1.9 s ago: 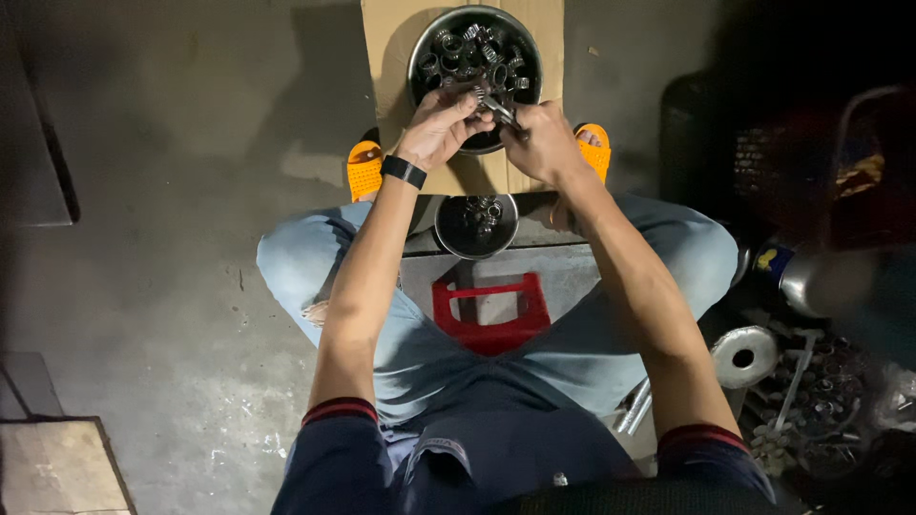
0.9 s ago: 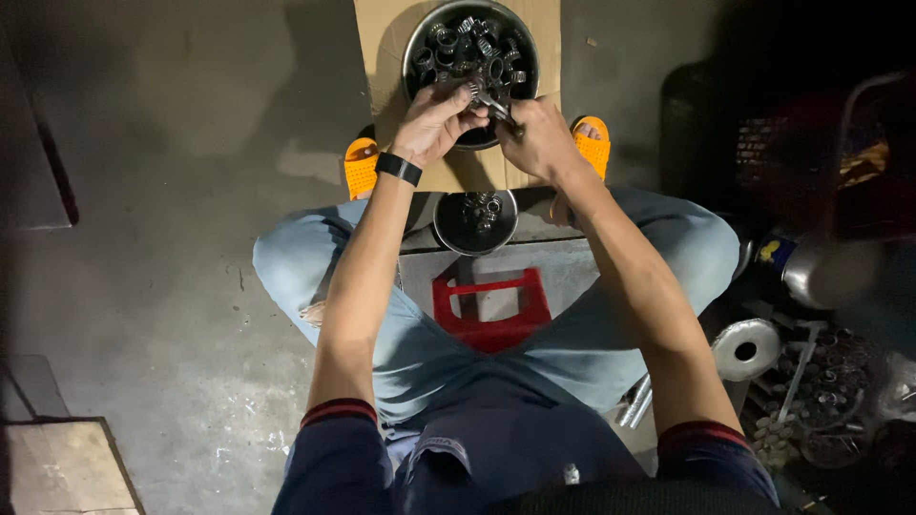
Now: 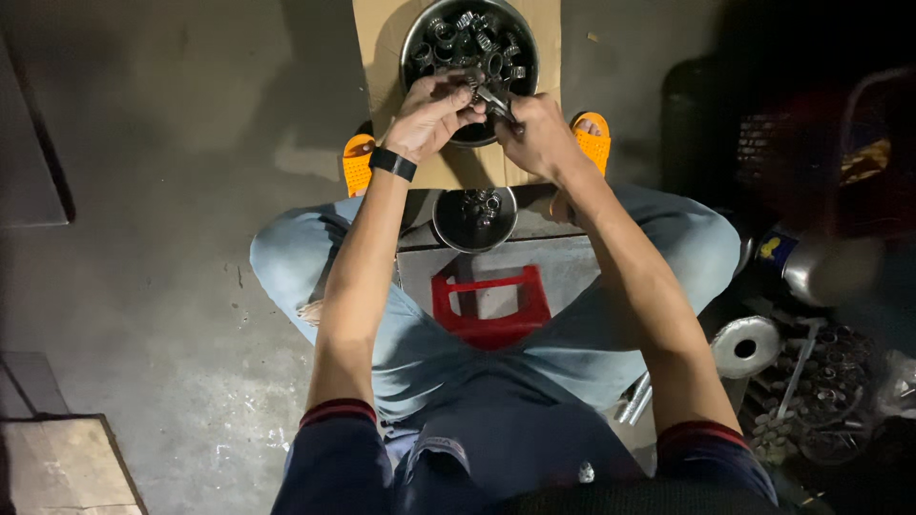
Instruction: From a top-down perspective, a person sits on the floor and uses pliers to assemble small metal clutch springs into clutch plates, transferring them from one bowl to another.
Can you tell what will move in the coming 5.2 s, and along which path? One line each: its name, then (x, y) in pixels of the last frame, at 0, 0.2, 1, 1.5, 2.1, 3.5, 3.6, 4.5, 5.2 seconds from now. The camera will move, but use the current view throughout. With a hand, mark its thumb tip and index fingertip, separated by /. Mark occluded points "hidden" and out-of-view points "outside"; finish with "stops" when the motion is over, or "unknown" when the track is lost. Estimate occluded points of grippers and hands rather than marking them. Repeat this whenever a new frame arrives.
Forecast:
right hand: (505, 130)/(509, 148) (510, 126)/(507, 140) (505, 129)/(509, 119) (510, 129)/(510, 139) (509, 127)/(504, 124) (506, 128)/(511, 129) (507, 129)/(507, 126) (513, 126)/(507, 133) (506, 124)/(513, 126)

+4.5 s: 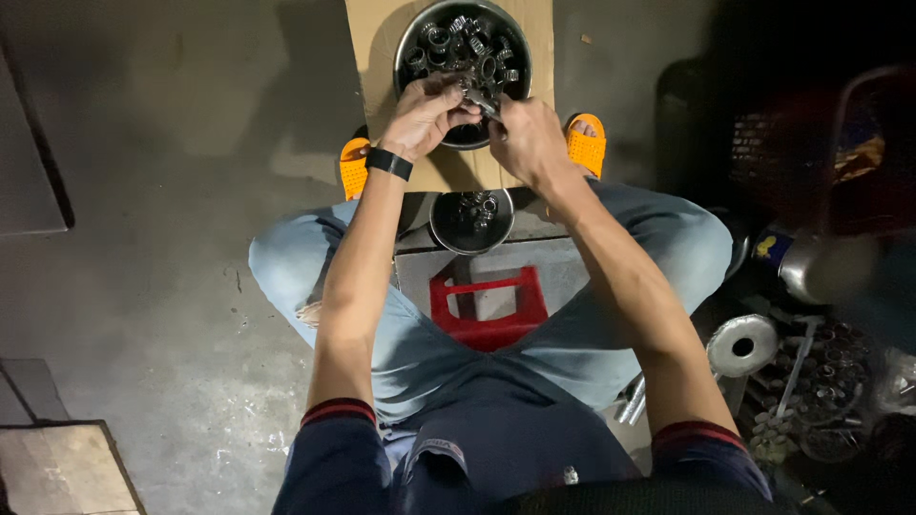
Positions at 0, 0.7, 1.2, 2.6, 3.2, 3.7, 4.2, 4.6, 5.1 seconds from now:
metal pliers: (491, 113) (492, 112) (567, 74) hidden (564, 85) (529, 121) (495, 113) (489, 109) (490, 119)
small ribbed metal ring: hidden hidden hidden hidden hidden (446, 99) (460, 88) (459, 91) (460, 100)
left hand: (467, 94)/(473, 89) (469, 99)/(472, 89) (472, 66)/(466, 47) (485, 251)/(489, 249) (498, 191)/(498, 189) (449, 103)/(449, 90) (467, 108)/(450, 72) (471, 107)/(462, 74) (454, 102)/(465, 93)
right hand: (507, 127)/(501, 134) (499, 126)/(507, 127) (558, 98)/(574, 123) (557, 103)/(576, 118) (550, 109)/(592, 123) (535, 135)/(546, 139) (501, 129)/(508, 131) (492, 125)/(500, 132) (497, 134)/(497, 132)

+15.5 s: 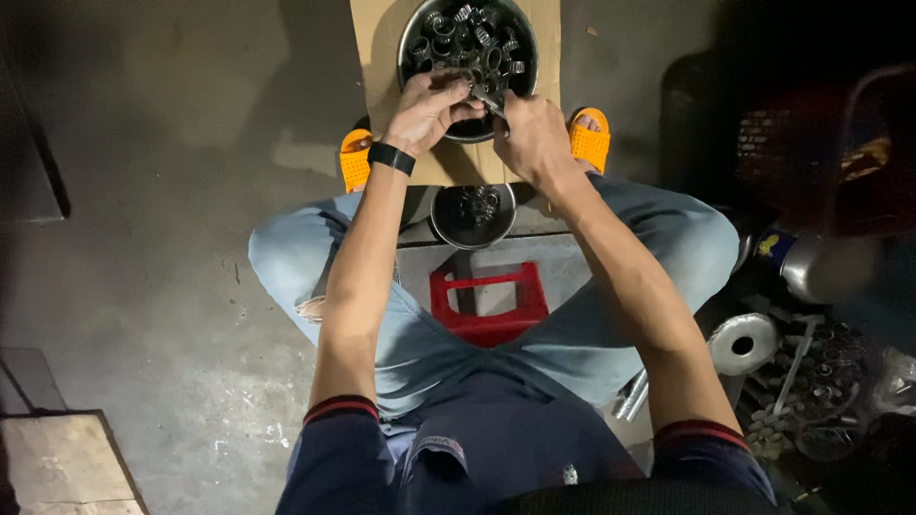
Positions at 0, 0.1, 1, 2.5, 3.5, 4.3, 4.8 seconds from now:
metal pliers: (497, 110) (499, 108) (497, 111) hidden (570, 71) (512, 94) (500, 99)
left hand: (472, 93)/(475, 86) (472, 93)/(480, 81) (473, 94)/(479, 73) (504, 238)/(503, 237) (449, 61)/(466, 37) (468, 93)/(451, 74) (479, 103)/(469, 68)

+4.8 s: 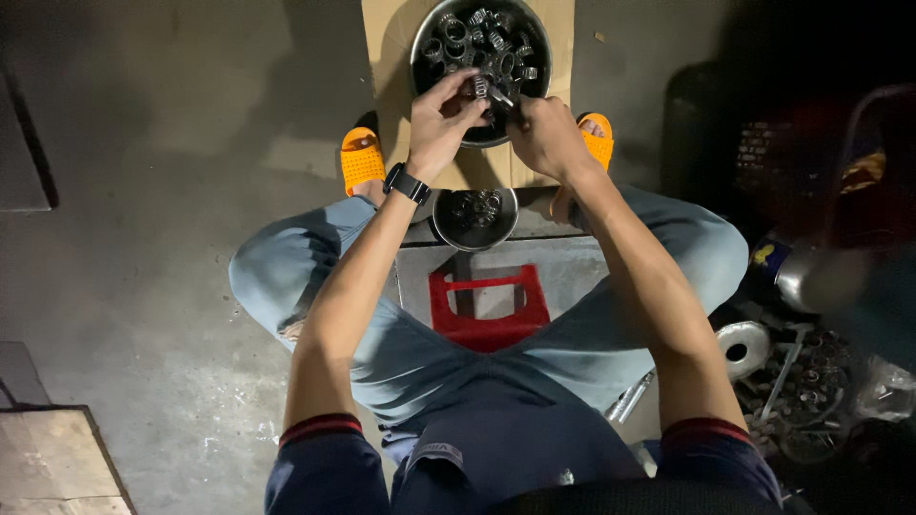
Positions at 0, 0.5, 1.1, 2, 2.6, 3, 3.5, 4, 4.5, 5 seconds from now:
left hand: (491, 108)/(482, 72) (487, 109)/(488, 84) (478, 105)/(495, 93) (483, 99)/(490, 95) (485, 102)/(487, 96) (483, 104)/(488, 99) (484, 104)/(493, 94) stops

